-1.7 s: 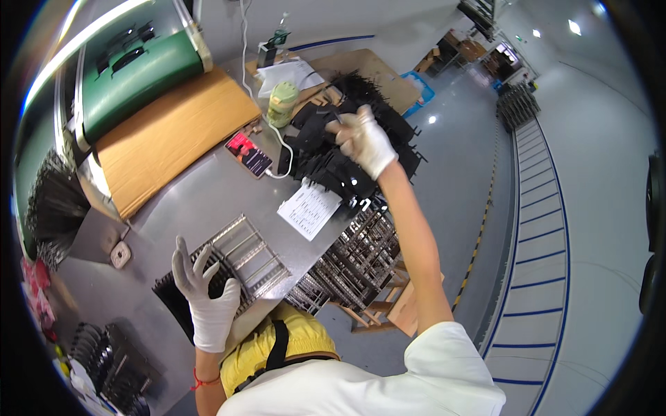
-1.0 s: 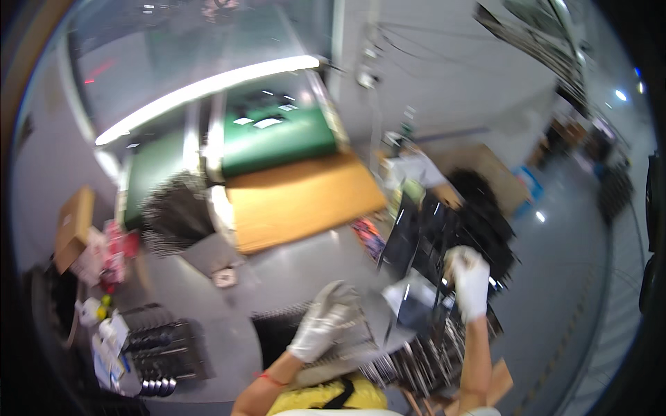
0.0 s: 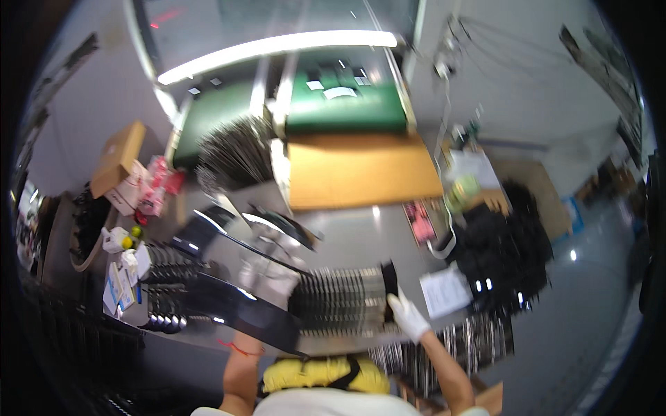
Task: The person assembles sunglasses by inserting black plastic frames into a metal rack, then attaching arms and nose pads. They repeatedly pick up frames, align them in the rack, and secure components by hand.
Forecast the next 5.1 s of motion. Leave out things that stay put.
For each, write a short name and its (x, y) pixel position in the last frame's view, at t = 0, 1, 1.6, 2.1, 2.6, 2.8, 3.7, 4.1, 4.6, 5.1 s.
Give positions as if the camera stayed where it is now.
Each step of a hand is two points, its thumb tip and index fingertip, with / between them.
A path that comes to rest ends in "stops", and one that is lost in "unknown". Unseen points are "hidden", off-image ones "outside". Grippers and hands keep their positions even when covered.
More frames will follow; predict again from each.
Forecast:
black four-lens sprue with ring: (265, 255) (278, 282) (241, 285) (317, 316) (211, 280) (225, 257) (305, 306) (170, 241) hidden hidden
dark curved visor lens: (283, 226) (323, 256) (375, 289) (372, 292) (368, 296) (368, 296) hidden hidden hidden hidden
dark curved visor lens: (202, 231) (242, 240) (266, 250) (331, 290) (377, 297) (378, 297) hidden hidden hidden hidden
dark curved visor lens: (245, 312) (223, 328) (186, 302) (258, 295) (175, 311) (255, 320) (348, 288) (388, 289) (381, 291) hidden
left hand: (242, 254)/(264, 233) (264, 267)/(303, 256) (219, 270)/(273, 260) (300, 292)/(340, 301) (211, 271)/(242, 252) (219, 255)/(229, 230) (323, 299)/(293, 276) (258, 227)/(243, 202) (373, 250)/(357, 217) (386, 308)/(385, 282)
right hand: (389, 303)/(393, 285) (351, 292)/(370, 253) (374, 310)/(375, 296) (354, 292)/(350, 269) (374, 303)/(376, 296) (375, 288)/(381, 280) (346, 305)/(363, 274) (387, 309)/(388, 301) (382, 310)/(387, 304) (380, 232)/(396, 213)

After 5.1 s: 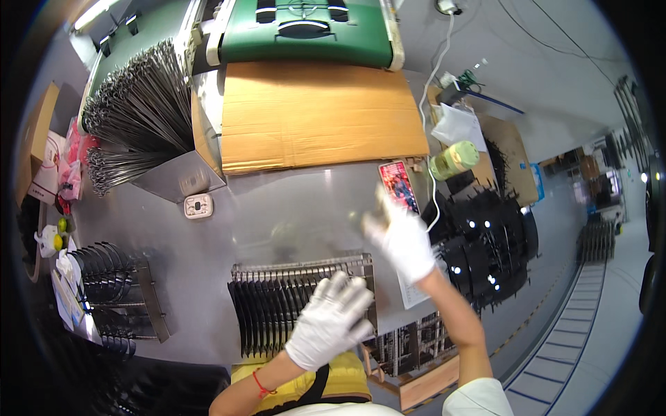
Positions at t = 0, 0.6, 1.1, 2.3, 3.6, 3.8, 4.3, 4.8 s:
black four-lens sprue with ring: (303, 12) (287, 14) (220, 304) (222, 415) (204, 390) outside (207, 361) (251, 364)
dark curved visor lens: (304, 28) (286, 41) (268, 372) (379, 285) (372, 314) (367, 310) (361, 294) (363, 301)
dark curved visor lens: (337, 9) (325, 17) (257, 317) (195, 415) (185, 389) outside (269, 319) (332, 330)
dark curved visor lens: hidden outside (249, 195) (135, 283) (141, 297) (128, 317) (136, 325) (157, 321)
dark curved visor lens: (266, 10) (254, 17) (153, 312) outside (216, 405) outside outside outside
left hand: (366, 327)/(364, 294) (265, 295)/(238, 265) (310, 270)/(281, 221) (230, 316)/(265, 287) (244, 331)/(258, 321) (252, 350)/(260, 343) (171, 353)/(198, 301) (200, 344)/(246, 303)
right hand: (358, 224)/(379, 192) (296, 54)/(297, 35) (324, 341)/(305, 306) (377, 291)/(380, 281) (367, 310)/(372, 292) (367, 310)/(370, 292) (359, 303)/(364, 281) (354, 295)/(358, 283)

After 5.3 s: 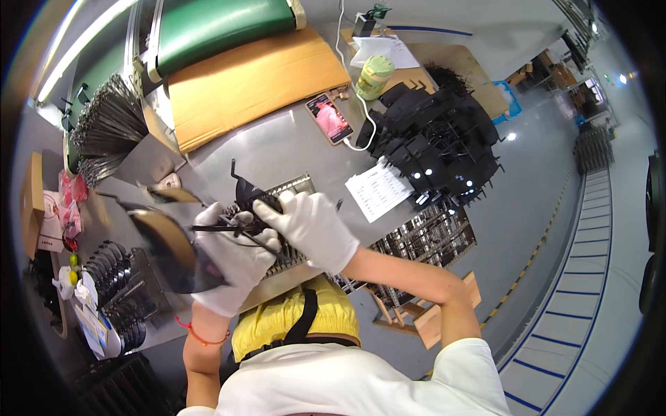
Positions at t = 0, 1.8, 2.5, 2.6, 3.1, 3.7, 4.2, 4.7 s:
metal rack loaded with dark lenses: (276, 229) (276, 229) (276, 229) (276, 229) (276, 229) (265, 235) (269, 215) (271, 193)
dark curved visor lens: (172, 250) (261, 194) (325, 201) (315, 203) (319, 210) hidden hidden hidden
thin metal rod: hidden hidden hidden hidden (78, 141) (74, 308) (157, 325) (198, 292)
left hand: (207, 207)/(246, 209) (246, 229)/(229, 201) (116, 103)/(98, 85) (98, 140)/(89, 136) (95, 151)/(88, 152) (107, 288)/(110, 283) (156, 323)/(165, 318) (199, 286)/(206, 282)
right hand: (301, 208)/(276, 183) (278, 231)/(268, 193) (332, 224)/(333, 210) (329, 225)/(332, 219) (317, 209)/(334, 185) (338, 260)/(336, 222) (331, 226)/(338, 212) (260, 249)/(244, 233)

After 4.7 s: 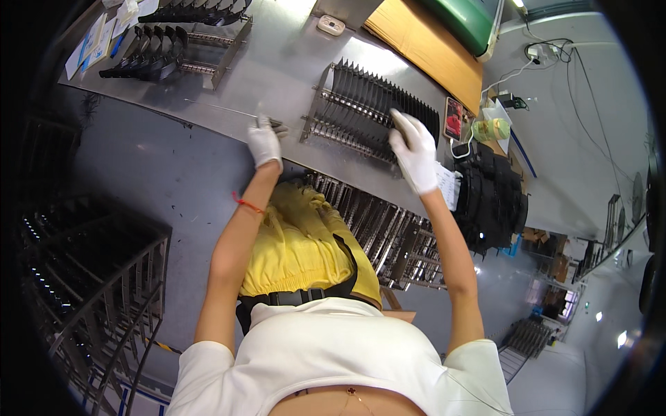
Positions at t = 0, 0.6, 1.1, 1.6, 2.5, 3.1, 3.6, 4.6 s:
metal rack loaded with dark lenses: (369, 116) (369, 116) (369, 116) (369, 116) (379, 117) (363, 130) (385, 131) (385, 131)
thin metal rod: (250, 114) (311, 127) (355, 149) (356, 151) hidden hidden hidden hidden
thin metal rod: hidden hidden hidden hidden hidden outside (316, 16) (312, 58)
left hand: (260, 110)/(268, 115) (288, 112)/(293, 124) (289, 115)/(293, 122) (290, 115)/(297, 126) (312, 129)/(311, 106) outside outside (317, 49)/(323, 57)
right hand: (389, 136)/(389, 115) (343, 130)/(341, 100) (425, 144)/(428, 120) (413, 157)/(416, 133) (403, 178)/(416, 167) (396, 194)/(400, 194) (460, 127)/(461, 120) (381, 93)/(373, 73)

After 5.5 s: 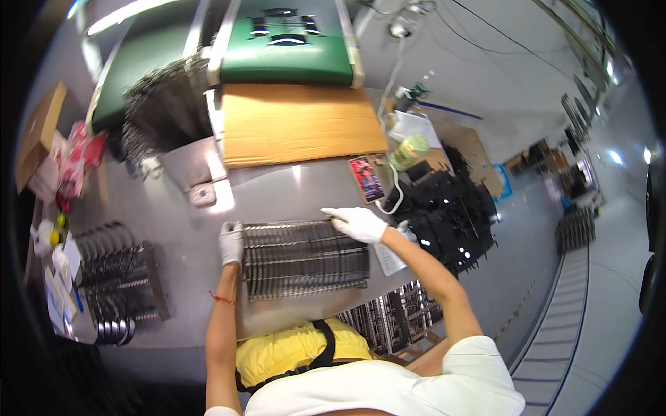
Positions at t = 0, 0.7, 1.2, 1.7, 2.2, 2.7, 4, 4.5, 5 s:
metal rack loaded with dark lenses: (306, 258) (306, 258) (299, 210) (288, 204) (491, 238) (489, 201) (573, 49) (563, 1) (563, 1)
empty metal rack: (564, 15) (564, 15) (564, 15) (564, 15) (564, 15) (466, 86) (282, 253) (276, 264) (276, 264)
small metal clip tag: hidden (374, 163) (377, 224) (325, 235) (470, 232) hidden hidden hidden hidden
black sunglasses sprue with hook: (111, 93) (111, 93) (111, 93) (111, 93) (111, 93) (111, 93) (111, 93) (111, 93) (121, 147)
black sunglasses front: hidden hidden hidden hidden hidden hidden hidden (92, 175) (121, 139)
black sunglasses front: hidden hidden hidden hidden hidden hidden hidden (115, 153) (122, 129)
left hand: (240, 220)/(242, 227) (277, 327)/(283, 319) (283, 217)/(289, 227) (313, 222)/(308, 234) (500, 42)/(495, 51) (470, 87)/(472, 101) (284, 258)/(284, 248) (206, 263)/(205, 248) (120, 308)/(122, 301)
right hand: (336, 224)/(326, 211) (380, 167)/(378, 166) (377, 231)/(380, 204) (332, 240)/(331, 226) (531, 276)/(526, 275) (524, 218)/(520, 227) unknown

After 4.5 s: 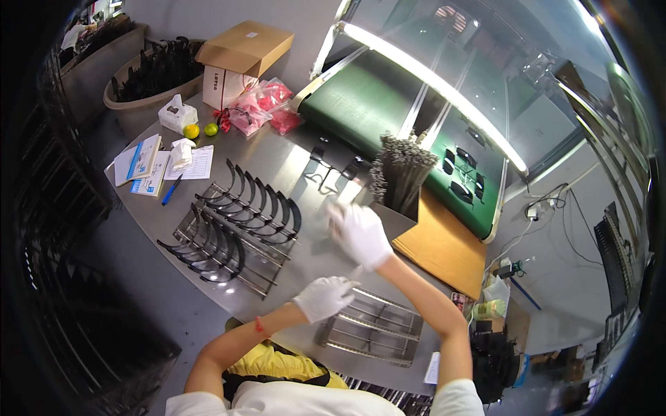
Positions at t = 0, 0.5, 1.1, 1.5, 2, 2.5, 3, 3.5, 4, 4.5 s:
black four-lens sprue with ring: (464, 175) (464, 175) (464, 175) (464, 175) (464, 175) (464, 175) (464, 175) (464, 175) (464, 175) (463, 199)
black sunglasses sprue with hook: (331, 175) (330, 156) (375, 119) (381, 145) (455, 35) (155, 103) hidden hidden hidden hidden
black sunglasses front: (317, 158) (326, 144) (324, 156) (317, 210) (397, 78) (199, 218) (189, 224) hidden hidden hidden
black sunglasses front: (354, 168) (331, 137) (390, 62) (396, 82) outside (130, 123) (198, 7) hidden hidden hidden
left hand: (351, 296)/(355, 286) (241, 263)/(247, 259) (252, 177)/(261, 169) (281, 220)/(295, 158) (339, 97)/(374, 36) (197, 197)/(204, 182) (277, 107)/(281, 99) (396, 371)/(399, 366) (384, 326)/(381, 312) (396, 343)/(393, 340)
right hand: (340, 226)/(334, 208) (332, 170)/(337, 174) (355, 168)/(363, 171) (357, 211)/(362, 203) (458, 77)/(441, 85) (383, 235)/(385, 220) (373, 266)/(378, 249) (427, 298)/(423, 284) (440, 242)/(446, 235) (456, 230)/(458, 226)

